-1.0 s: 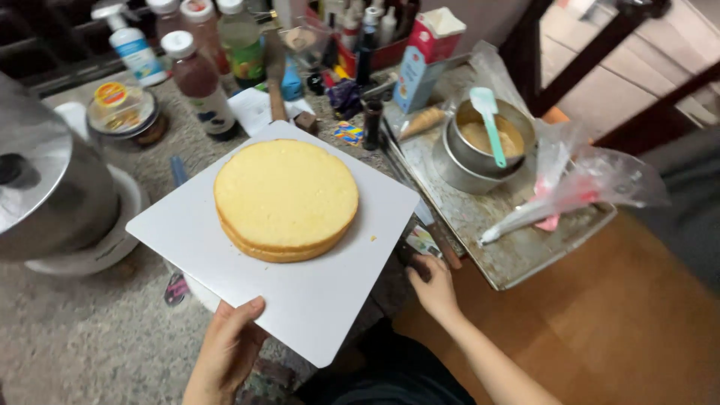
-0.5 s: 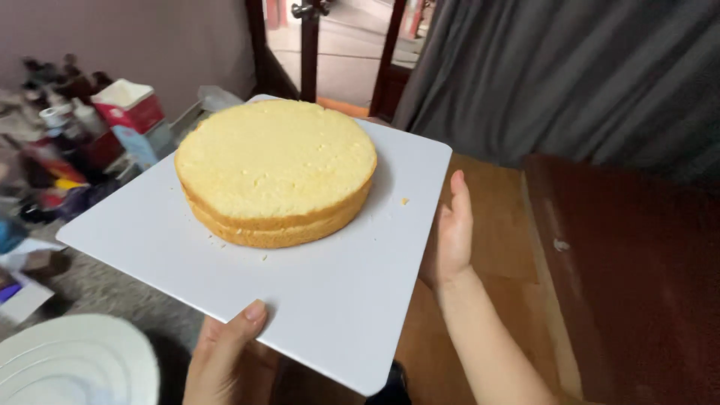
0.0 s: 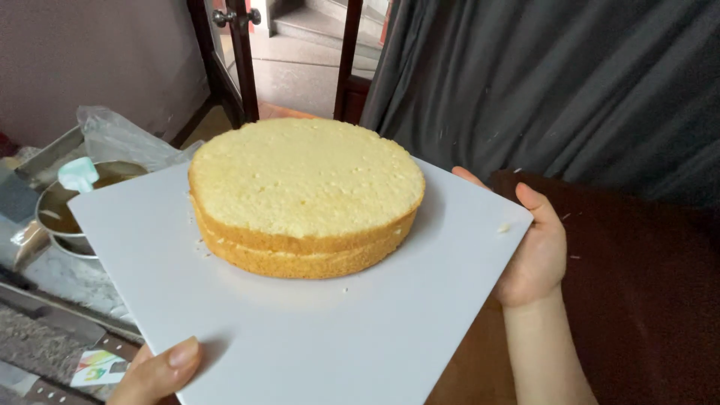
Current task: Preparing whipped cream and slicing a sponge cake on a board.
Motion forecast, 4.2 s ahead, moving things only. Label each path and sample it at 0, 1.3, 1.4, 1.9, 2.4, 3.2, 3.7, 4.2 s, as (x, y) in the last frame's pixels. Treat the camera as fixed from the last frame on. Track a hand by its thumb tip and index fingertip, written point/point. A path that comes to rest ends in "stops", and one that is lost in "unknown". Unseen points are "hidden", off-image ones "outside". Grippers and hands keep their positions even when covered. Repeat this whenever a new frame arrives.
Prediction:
white square board with sponge cake: (302, 242) (276, 236) (274, 236) (255, 270) (351, 269) outside outside outside
left hand: (179, 350)/(198, 289) (94, 284)/(121, 273) (89, 284)/(121, 272) (141, 305)/(189, 276) (212, 268)/(252, 263) outside outside outside
right hand: (521, 187)/(454, 171) (457, 276)/(423, 246) (459, 238)/(404, 227) (465, 247)/(435, 218) (468, 287)/(445, 256) (310, 328)/(292, 324) (105, 395)/(111, 370) outside

